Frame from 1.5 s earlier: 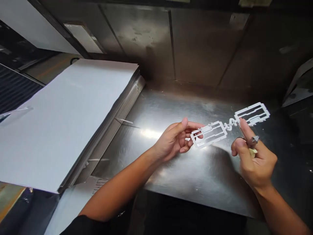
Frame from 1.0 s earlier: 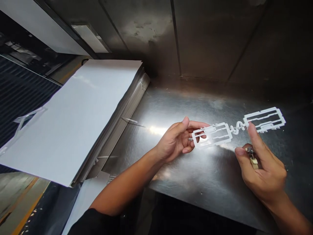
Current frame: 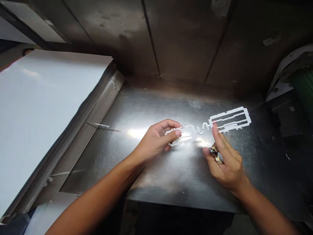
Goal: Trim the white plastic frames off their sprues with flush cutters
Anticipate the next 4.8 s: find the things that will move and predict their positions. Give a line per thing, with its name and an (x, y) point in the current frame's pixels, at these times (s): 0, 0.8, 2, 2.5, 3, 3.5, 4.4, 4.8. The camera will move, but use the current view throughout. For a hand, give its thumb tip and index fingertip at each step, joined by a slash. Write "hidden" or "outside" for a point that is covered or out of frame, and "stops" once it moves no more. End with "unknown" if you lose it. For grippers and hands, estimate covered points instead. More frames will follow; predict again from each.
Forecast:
flush cutters with cream handles: (216, 155) (256, 135) (249, 138) (248, 133) (246, 133) (251, 135) (255, 137) (246, 137)
white plastic frames with sprue: (202, 128) (199, 127) (200, 124) (203, 122) (201, 122) (190, 121) (189, 122) (195, 124)
left hand: (187, 131)/(181, 130) (183, 127)/(178, 125) (160, 108)/(172, 113) (160, 113)/(169, 105) (160, 114)/(168, 105) (156, 111)/(161, 107) (156, 111)/(161, 107) (160, 113)/(162, 107)
right hand: (207, 147)/(217, 128) (235, 129)/(237, 123) (245, 127)/(239, 126) (235, 127)/(239, 118) (234, 127)/(240, 117) (232, 132)/(234, 119) (232, 134)/(235, 120) (223, 133)/(235, 117)

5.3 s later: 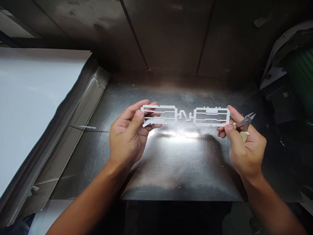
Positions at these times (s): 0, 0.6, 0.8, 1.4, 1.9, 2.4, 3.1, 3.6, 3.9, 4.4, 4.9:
flush cutters with cream handles: (244, 125) (229, 127) (201, 139) (231, 125) (234, 127) (233, 124) (230, 122) (227, 122) (227, 122) (231, 120) (214, 129)
white plastic frames with sprue: (186, 116) (155, 163) (158, 175) (184, 121) (178, 123) (176, 121) (181, 121) (181, 122) (183, 122) (183, 122) (190, 117)
left hand: (148, 107)/(149, 103) (163, 113)/(153, 108) (187, 138)/(175, 120) (152, 106)/(163, 117) (142, 97)/(159, 117) (133, 95)/(150, 114) (128, 95)/(165, 111) (126, 95)/(165, 115) (120, 96)/(166, 113) (128, 96)/(168, 114) (166, 128)/(168, 115)
right hand: (226, 121)/(228, 110) (210, 125)/(208, 123) (184, 143)/(184, 134) (218, 119)/(221, 125) (223, 119)/(215, 133) (218, 123)/(218, 126) (215, 123)/(217, 130) (213, 124)/(217, 131) (211, 126)/(219, 129) (214, 123)/(221, 126) unknown

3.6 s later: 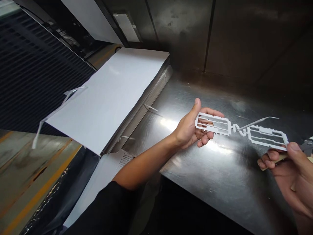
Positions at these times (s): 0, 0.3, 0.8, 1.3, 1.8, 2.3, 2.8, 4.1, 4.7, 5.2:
flush cutters with cream handles: (306, 149) (304, 150) outside (280, 151) (254, 152) (255, 152) (255, 152) (218, 162) (264, 155) (295, 157)
white plastic frames with sprue: (239, 130) (242, 131) (243, 131) (256, 128) (268, 136) (269, 141) (270, 143) (242, 145) (227, 126) (237, 145)
left hand: (202, 94)/(223, 119) (201, 93)/(226, 117) (206, 95)/(226, 119) (225, 131)/(227, 119) (236, 142)/(234, 129) (236, 148)/(241, 133) (235, 148)/(242, 134) (240, 147)/(224, 148) (246, 147)/(229, 142) (239, 149)/(228, 139)
right hand: (281, 145)/(279, 155) (276, 146)/(283, 153) (285, 144)/(289, 151) unknown

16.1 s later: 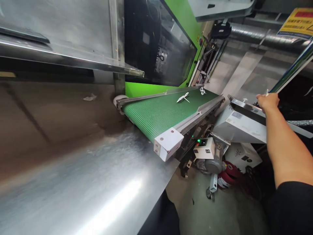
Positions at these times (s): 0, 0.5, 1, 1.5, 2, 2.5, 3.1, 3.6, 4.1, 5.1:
flush cutters with cream handles: hidden hidden (193, 77) (92, 145) (95, 157) (99, 155) (102, 157) (98, 157) (95, 156) (101, 156)
white plastic frames with sprue: (183, 98) (177, 94) (167, 92) outside outside (22, 201) (32, 197) (28, 198) (18, 200) (30, 192)
right hand: (254, 92)/(258, 95) (177, 95)/(181, 95) (183, 83)/(183, 77) (56, 162)/(75, 149) (76, 168)/(77, 159) (76, 167)/(84, 154) (83, 164)/(87, 153) (76, 166)/(87, 156) (69, 170)/(91, 161) (92, 165)/(90, 150)

